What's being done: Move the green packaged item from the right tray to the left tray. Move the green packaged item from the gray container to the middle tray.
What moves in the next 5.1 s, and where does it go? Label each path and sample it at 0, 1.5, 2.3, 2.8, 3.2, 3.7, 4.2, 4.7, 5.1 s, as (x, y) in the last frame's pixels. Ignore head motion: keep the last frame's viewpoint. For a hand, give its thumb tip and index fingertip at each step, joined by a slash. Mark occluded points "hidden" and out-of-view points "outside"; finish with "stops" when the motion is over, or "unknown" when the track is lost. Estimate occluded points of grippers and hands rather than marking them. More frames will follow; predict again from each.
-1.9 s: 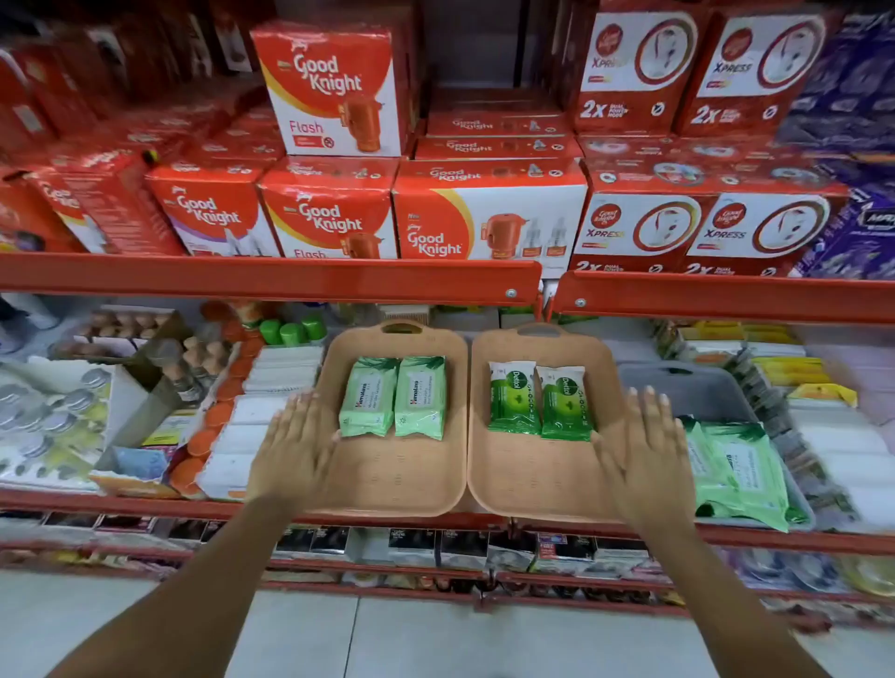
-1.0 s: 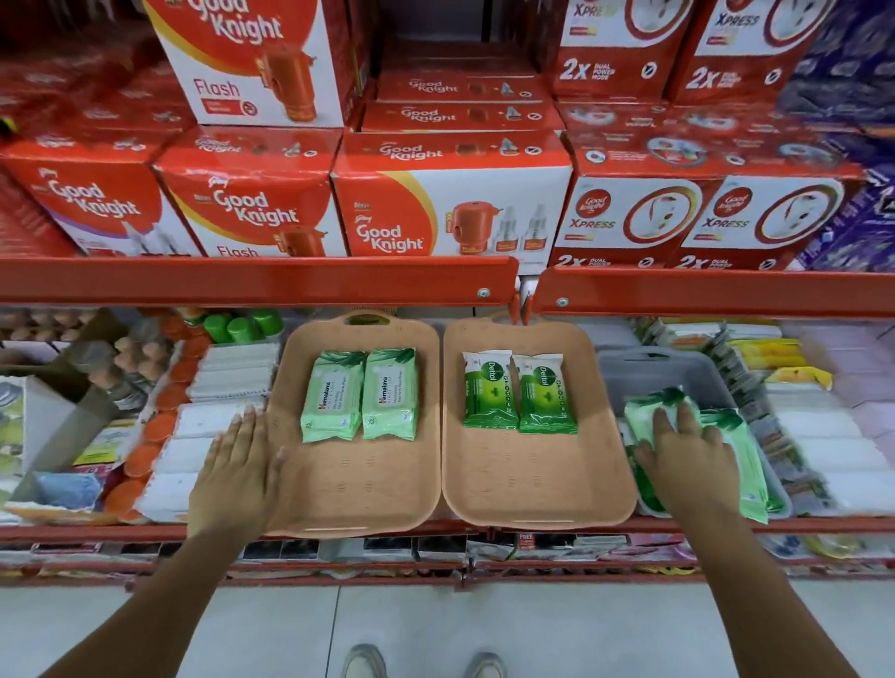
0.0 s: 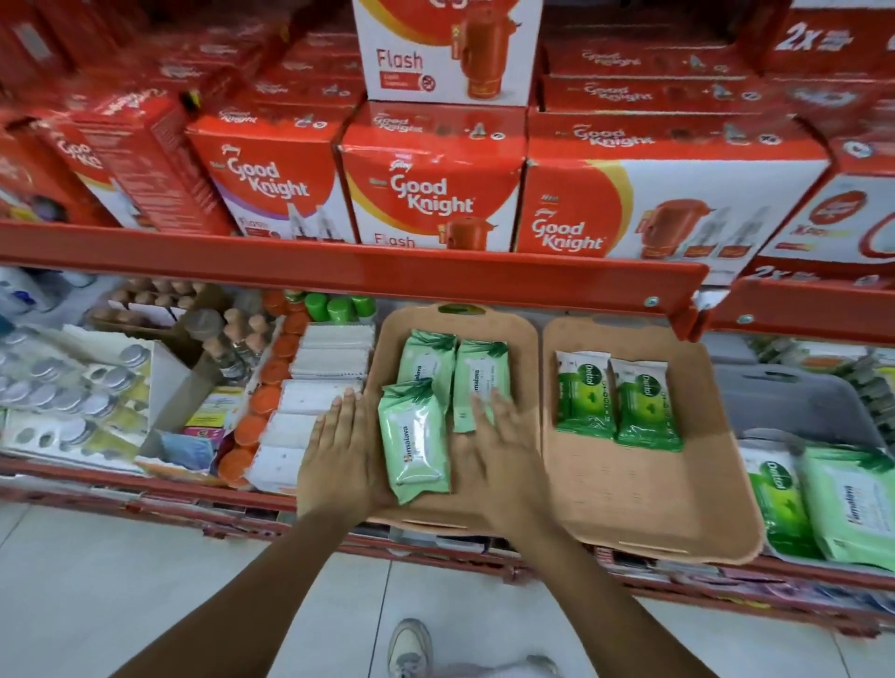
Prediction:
light green Himalaya wipes pack: (853, 506) (593, 440) (457, 424) (467, 420) (466, 447) stops
green and white Dettol wipes pack: (779, 496) (779, 496) (779, 496) (779, 496) (779, 496) (779, 496) (762, 478) (651, 412) (579, 463)
left hand: (397, 460)/(362, 392) (398, 461)/(360, 396) (368, 441)/(358, 395) stops
right hand: (465, 433)/(473, 389) (588, 474)/(607, 419) (482, 430)/(486, 401) (452, 435)/(480, 392) (484, 467)/(503, 406) (687, 439)/(703, 405) (765, 511)/(768, 460) (648, 439)/(656, 397) (568, 469)/(582, 434)

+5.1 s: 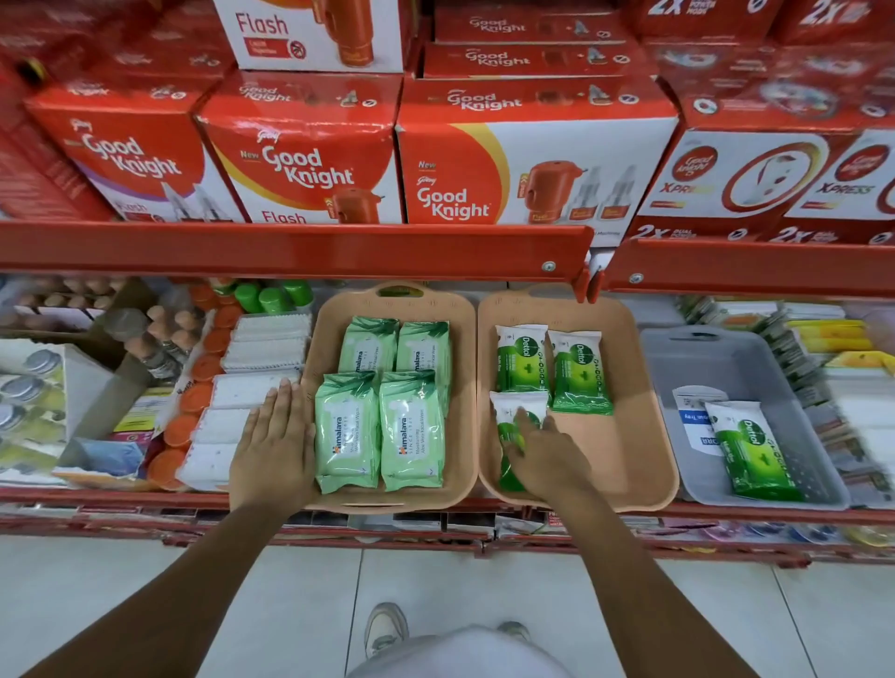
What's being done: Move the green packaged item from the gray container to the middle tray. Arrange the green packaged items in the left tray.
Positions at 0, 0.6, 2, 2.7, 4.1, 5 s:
green and white Dettol wipes pack: (752, 449) (740, 429) (586, 444) stops
left hand: (307, 429)/(293, 388) (312, 427)/(292, 388) (366, 423)/(354, 382) (383, 429)/(361, 381) (371, 412)/(362, 378) (371, 430)/(362, 393)
right hand: (506, 439)/(520, 405) (722, 451)/(750, 423) (379, 434)/(384, 386) (386, 439)/(400, 383) (388, 410)/(409, 382) (382, 430)/(406, 398)

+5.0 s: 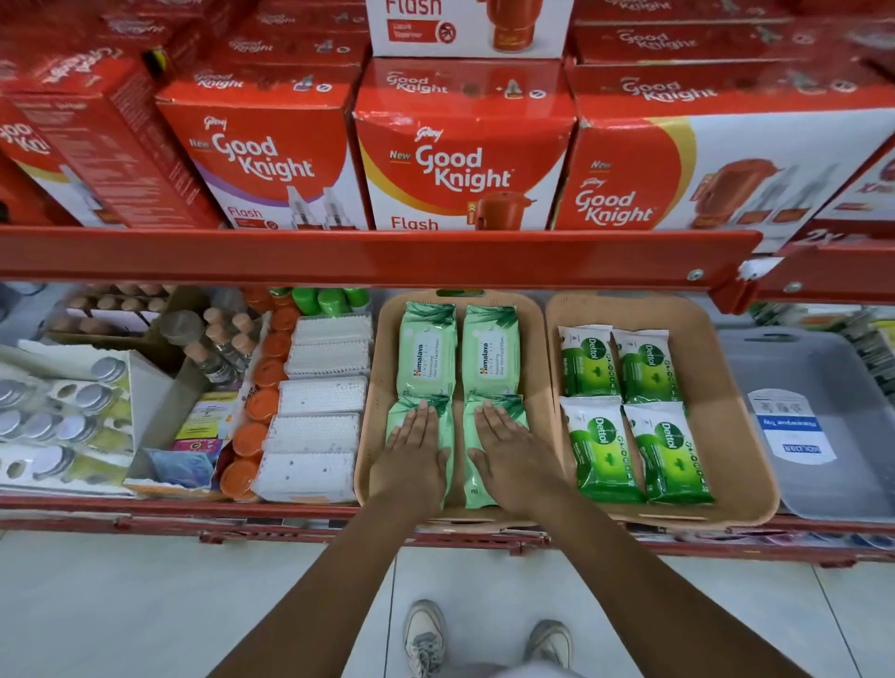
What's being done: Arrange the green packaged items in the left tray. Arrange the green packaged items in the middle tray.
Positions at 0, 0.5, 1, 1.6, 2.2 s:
green and white Dettol wipes pack: (600, 447) (600, 447) (605, 445) (616, 464) (806, 593)
green and white Dettol wipes pack: (667, 452) (667, 452) (675, 444) (674, 464) outside
left hand: (444, 439)/(430, 399) (571, 440)/(562, 395) (623, 479)/(600, 471) (628, 408)/(618, 373) outside/(878, 317)
right hand: (465, 441)/(476, 404) (586, 440)/(583, 402) (653, 468)/(648, 436) (647, 409)/(644, 377) outside

